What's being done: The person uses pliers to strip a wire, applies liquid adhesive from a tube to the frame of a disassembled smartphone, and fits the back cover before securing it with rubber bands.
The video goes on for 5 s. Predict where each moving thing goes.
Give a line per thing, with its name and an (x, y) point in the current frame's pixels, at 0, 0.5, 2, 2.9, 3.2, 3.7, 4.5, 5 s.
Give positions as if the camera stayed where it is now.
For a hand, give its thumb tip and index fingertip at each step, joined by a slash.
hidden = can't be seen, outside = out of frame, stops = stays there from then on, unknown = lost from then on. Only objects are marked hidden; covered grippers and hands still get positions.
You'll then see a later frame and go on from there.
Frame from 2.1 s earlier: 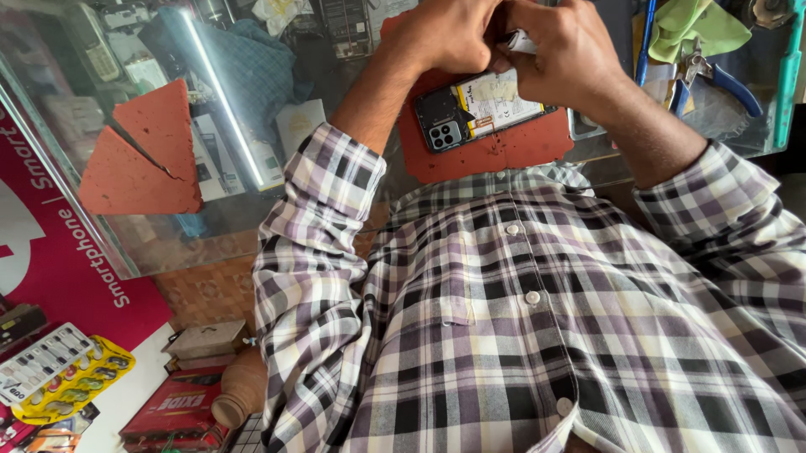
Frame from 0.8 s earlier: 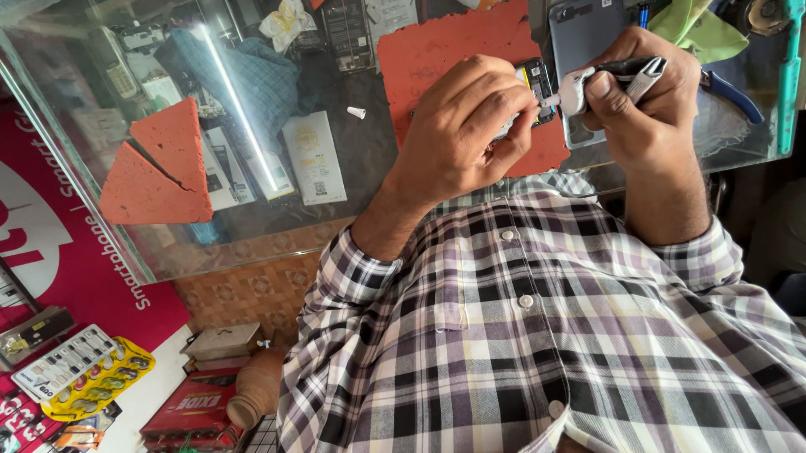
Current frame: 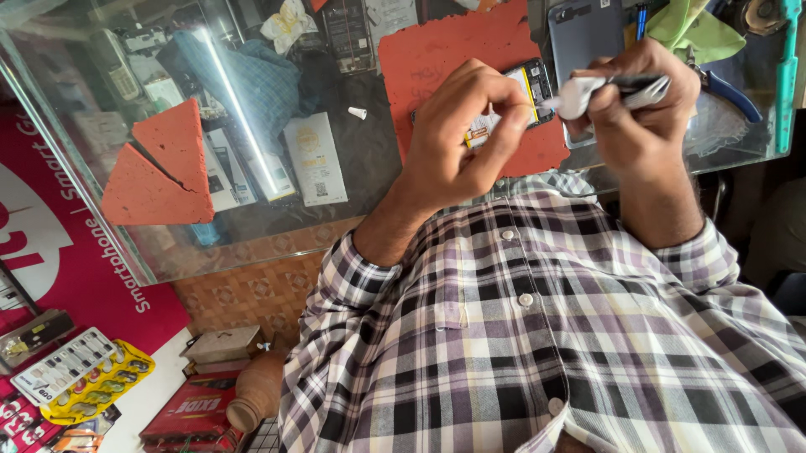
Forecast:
adhesive tube: (607, 93) (548, 90) (551, 57) (543, 42) (546, 41) (556, 41) (580, 48) (580, 63)
left hand: (520, 117)/(513, 110) (536, 120)/(523, 74) (548, 50)/(552, 32) (541, 38)/(518, 32) (544, 34)/(529, 29) (553, 33)/(537, 28) (574, 40)/(559, 35) (576, 56)/(554, 56)
right hand: (592, 95)/(595, 93) (578, 97)/(563, 81) (535, 72)/(536, 42) (554, 45)/(541, 30) (551, 45)/(546, 28) (563, 41)/(553, 28) (585, 49)/(582, 39) (582, 64)/(591, 65)

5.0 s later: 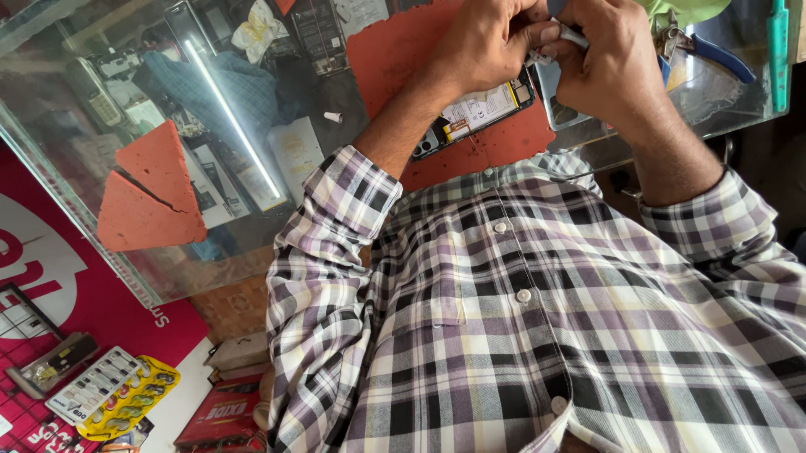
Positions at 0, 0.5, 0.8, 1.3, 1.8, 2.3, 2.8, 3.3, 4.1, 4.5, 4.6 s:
adhesive tube: (562, 38) (567, 62) (569, 73) (590, 64) (543, 125) (567, 98) (545, 118) (490, 156) (466, 169) (472, 170) (475, 168)
left hand: (558, 30)/(533, 33) (566, 54)/(536, 52) (572, 66)/(538, 63) (555, 69)/(547, 30) (453, 164)/(415, 81) (490, 150)/(467, 147) (474, 141)/(461, 146) (365, 135)/(362, 170) (368, 145)/(376, 156) stops
right hand: (564, 38)/(573, 39) (575, 66)/(569, 50) (578, 76)/(579, 70) (586, 67)/(603, 69) (544, 131)/(543, 128) (564, 113)/(546, 100) (536, 134)/(530, 130) (479, 164)/(507, 160) (465, 178)/(482, 166) (471, 177)/(490, 170) (475, 175)/(495, 170)

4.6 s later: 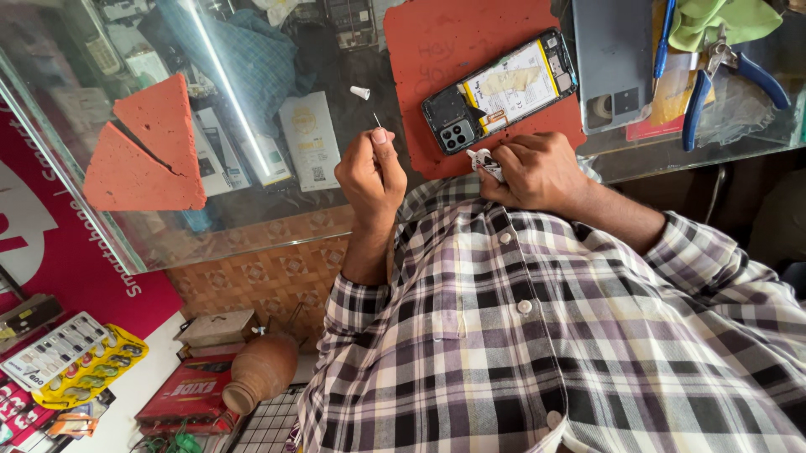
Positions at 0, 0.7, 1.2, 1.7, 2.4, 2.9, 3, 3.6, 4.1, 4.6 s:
adhesive tube: (485, 162) (509, 152) (522, 144) (537, 140) (563, 127) (584, 116) (586, 113) (582, 125) (355, 134) (372, 123)
left hand: (381, 129)/(387, 138) (379, 127)/(388, 136) (373, 142)/(386, 139) (375, 140)/(388, 137) (374, 143)/(387, 139) (375, 143)/(384, 149) (375, 143)/(384, 149) (386, 149)/(397, 139) (375, 122)/(371, 113) (381, 116)/(370, 116)
right hand: (484, 169)/(505, 166) (504, 157)/(531, 163) (517, 148)/(538, 149) (532, 144)/(554, 148) (558, 129)/(575, 144) (577, 117)/(591, 128) (578, 115)/(594, 131) (571, 127)/(589, 136) (462, 166)/(464, 115) (498, 142)/(491, 113)

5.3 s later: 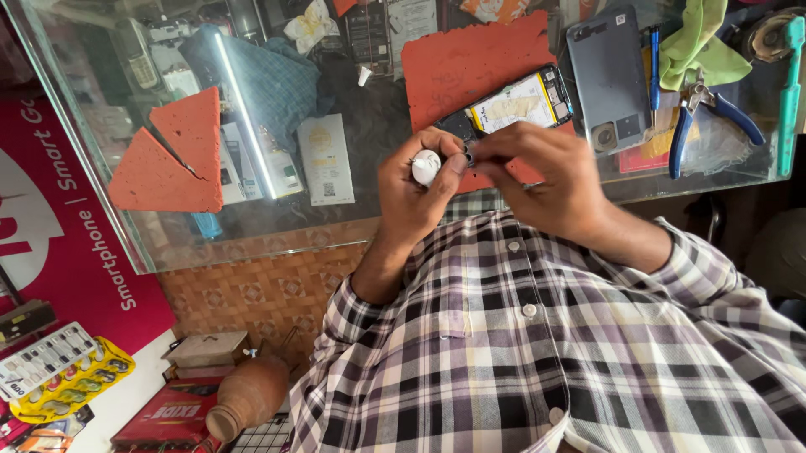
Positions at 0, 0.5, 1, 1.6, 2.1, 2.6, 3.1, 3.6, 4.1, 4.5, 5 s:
adhesive tube: (426, 166) (477, 200) (478, 201) (464, 183) (336, 133) (326, 134) stops
black smartphone: (509, 111) (509, 111) (509, 111) (509, 111) (509, 111) (509, 111) (493, 120) (498, 115) (470, 126) (483, 122) (485, 125)
blue phone back cover: (608, 81) (608, 81) (608, 81) (608, 81) (602, 75) (628, 49) (585, 132) (600, 106) (530, 99) (489, 119) (493, 122)
left hand: (456, 158)/(455, 162) (502, 188)/(477, 187) (500, 188)/(477, 189) (488, 171)/(462, 169) (363, 132)/(331, 115) (457, 174)/(409, 120) (455, 162)/(435, 106) (460, 164)/(432, 99) (456, 166)/(426, 101) (456, 165)/(428, 99) (453, 169)/(442, 127)
right hand: (487, 162)/(484, 145) (527, 187)/(522, 179) (523, 184)/(519, 175) (494, 195)/(479, 162) (608, 119)/(655, 82) (638, 97)/(659, 84) (618, 137)/(596, 98) (576, 156)/(631, 86) (547, 146)/(531, 106) (519, 149)/(482, 128) (519, 148)/(486, 134)

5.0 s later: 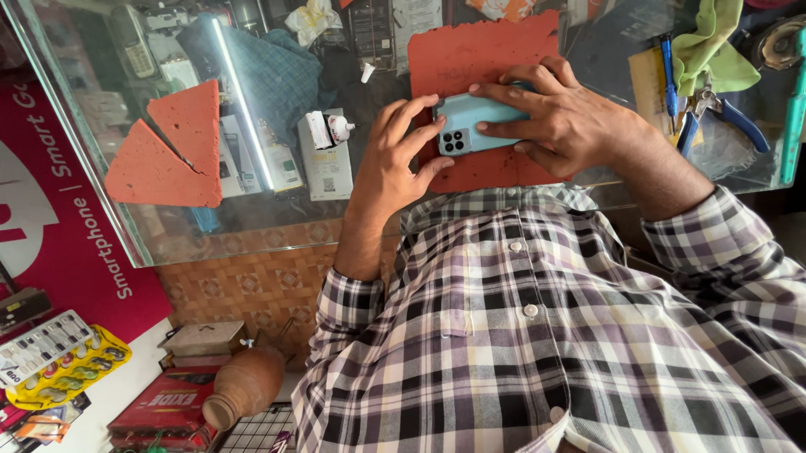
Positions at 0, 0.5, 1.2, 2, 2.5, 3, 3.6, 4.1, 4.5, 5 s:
black smartphone: (485, 123) (484, 122) (498, 99) (528, 115) (512, 109) (463, 104) (454, 86) (471, 110) (502, 132) (473, 146)
yellow rubber band: hidden hidden hidden hidden hidden (582, 140) (574, 132) (568, 124) (562, 118) (655, 122)
left hand: (452, 167)/(442, 124) (447, 161)/(442, 138) (467, 132)/(461, 86) (503, 133)/(505, 110) (488, 133)/(483, 114) (454, 115)/(460, 100) (431, 92)/(461, 73) (458, 132)/(497, 102) (487, 153)/(535, 122) (442, 132)/(494, 110)
right hand: (519, 147)/(485, 132) (523, 142)/(487, 135) (540, 124)/(526, 95) (533, 138)/(542, 94) (551, 142)/(599, 98) (596, 235)/(594, 239) (563, 150)/(560, 142) (609, 215)/(606, 209) (582, 109)/(569, 125) (622, 140)/(619, 104)

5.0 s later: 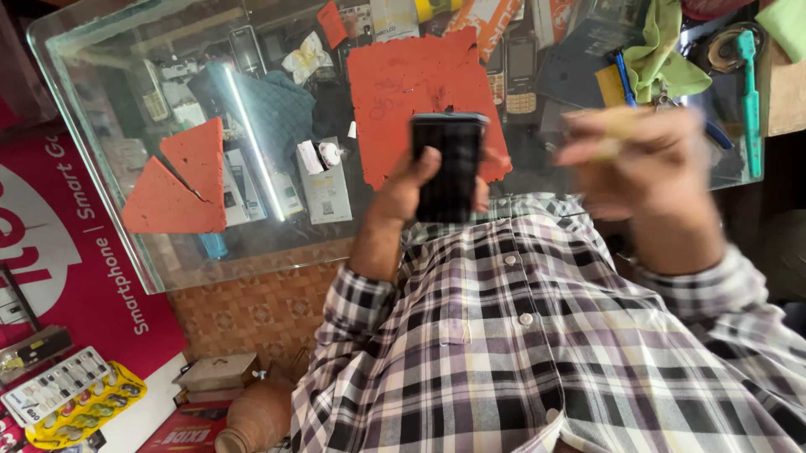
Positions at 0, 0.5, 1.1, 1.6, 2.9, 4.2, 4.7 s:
black smartphone: (446, 167) (415, 151) (516, 169) (408, 147) (418, 137) (439, 131) (474, 128)
yellow rubber band: (613, 136) (469, 138) (498, 165) (406, 117) (412, 109) (434, 100) (473, 99)
left hand: (423, 156)/(471, 133) (422, 146)/(442, 139) (491, 170)/(470, 201) (353, 116)/(428, 109) (360, 115)/(432, 106) (397, 110)/(470, 87) (460, 122)/(512, 102)
right hand: (586, 154)/(580, 122) (559, 150)/(580, 89) (501, 200)/(498, 148) (626, 241)/(628, 241) (525, 166)/(522, 140) (568, 64)/(560, 57) (549, 94)/(545, 71)

